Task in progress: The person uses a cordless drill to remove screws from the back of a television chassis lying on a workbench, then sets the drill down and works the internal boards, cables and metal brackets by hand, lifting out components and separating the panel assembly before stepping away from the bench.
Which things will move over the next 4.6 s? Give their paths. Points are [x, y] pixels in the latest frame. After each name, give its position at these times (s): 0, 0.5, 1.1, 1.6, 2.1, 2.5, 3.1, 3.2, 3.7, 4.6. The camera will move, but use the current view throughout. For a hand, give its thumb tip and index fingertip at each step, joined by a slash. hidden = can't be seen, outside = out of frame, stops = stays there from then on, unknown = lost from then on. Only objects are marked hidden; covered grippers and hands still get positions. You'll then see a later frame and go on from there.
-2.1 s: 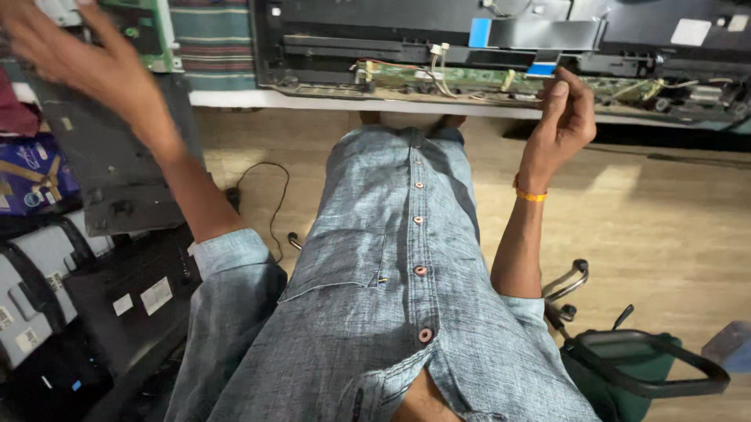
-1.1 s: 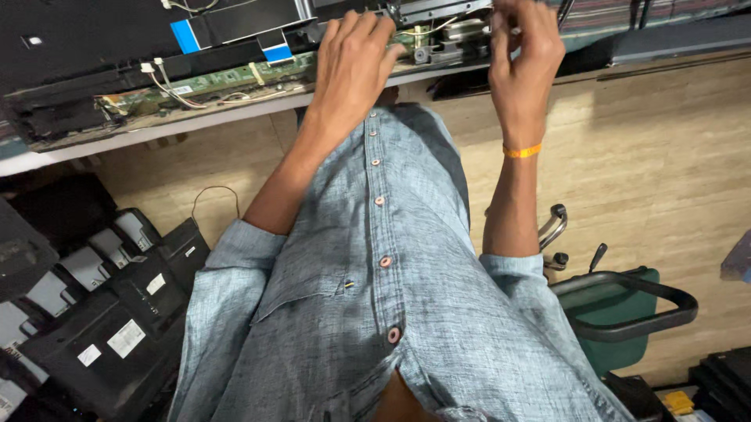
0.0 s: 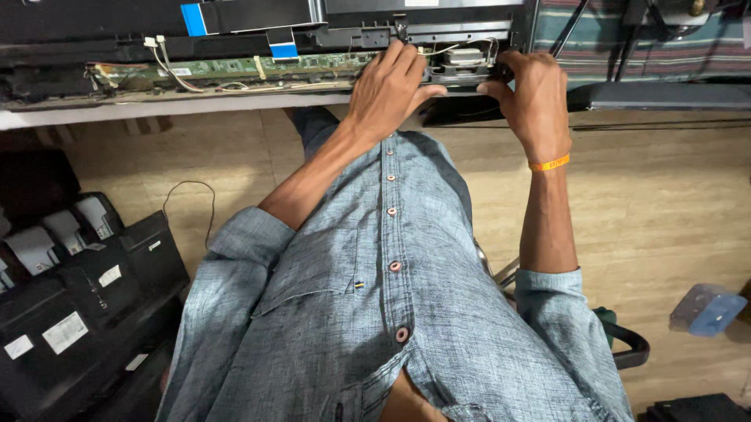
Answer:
small black TV speaker: [466, 63] [469, 62] [468, 17] outside [393, 26] [401, 37] [397, 44] [396, 46] [395, 44] [387, 39]
left hand: [444, 95]/[418, 67] [449, 94]/[424, 65] [464, 60]/[455, 22] outside [389, 1]/outside [401, 7]/[407, 2] [405, 17]/[401, 3] [403, 18]/[401, 15] [404, 18]/[399, 18] [394, 18]/[391, 1]
right hand: [481, 88]/[500, 61] [490, 89]/[508, 57] [486, 67]/[509, 48] outside [418, 19]/outside [418, 24]/[428, 14] [417, 35]/[427, 35] [417, 35]/[426, 32] [416, 37]/[425, 34] [412, 35]/[417, 23]

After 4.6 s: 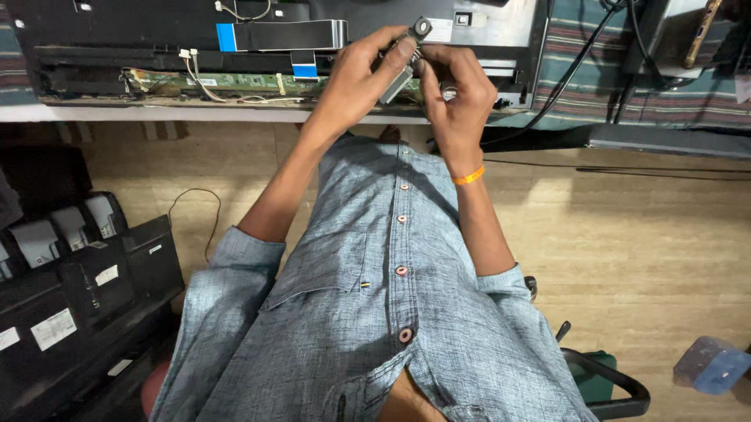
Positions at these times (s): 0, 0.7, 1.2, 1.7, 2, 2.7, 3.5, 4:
small black TV speaker: [404, 64] [405, 73] [262, 20] [115, 73] [21, 36] outside outside outside
left hand: [411, 48]/[409, 33] [413, 48]/[413, 45] outside [69, 38]/[109, 26] outside/[18, 12] outside outside outside
right hand: [425, 64]/[431, 53] [431, 76]/[434, 70] outside [139, 15]/outside [46, 77]/[1, 30] [7, 26]/outside outside outside

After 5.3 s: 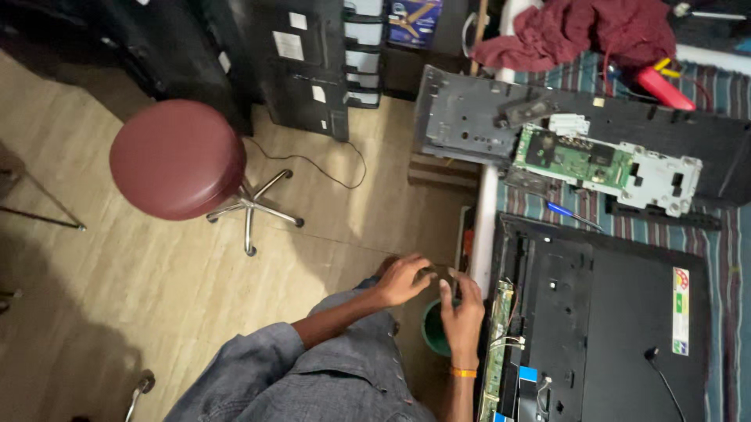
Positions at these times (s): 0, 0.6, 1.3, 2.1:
left hand: [433, 276]/[431, 267] [288, 211]/[288, 206] [97, 235]/[103, 236] outside
right hand: [446, 282]/[454, 271] [277, 206]/[277, 191] [83, 235]/[71, 228] outside

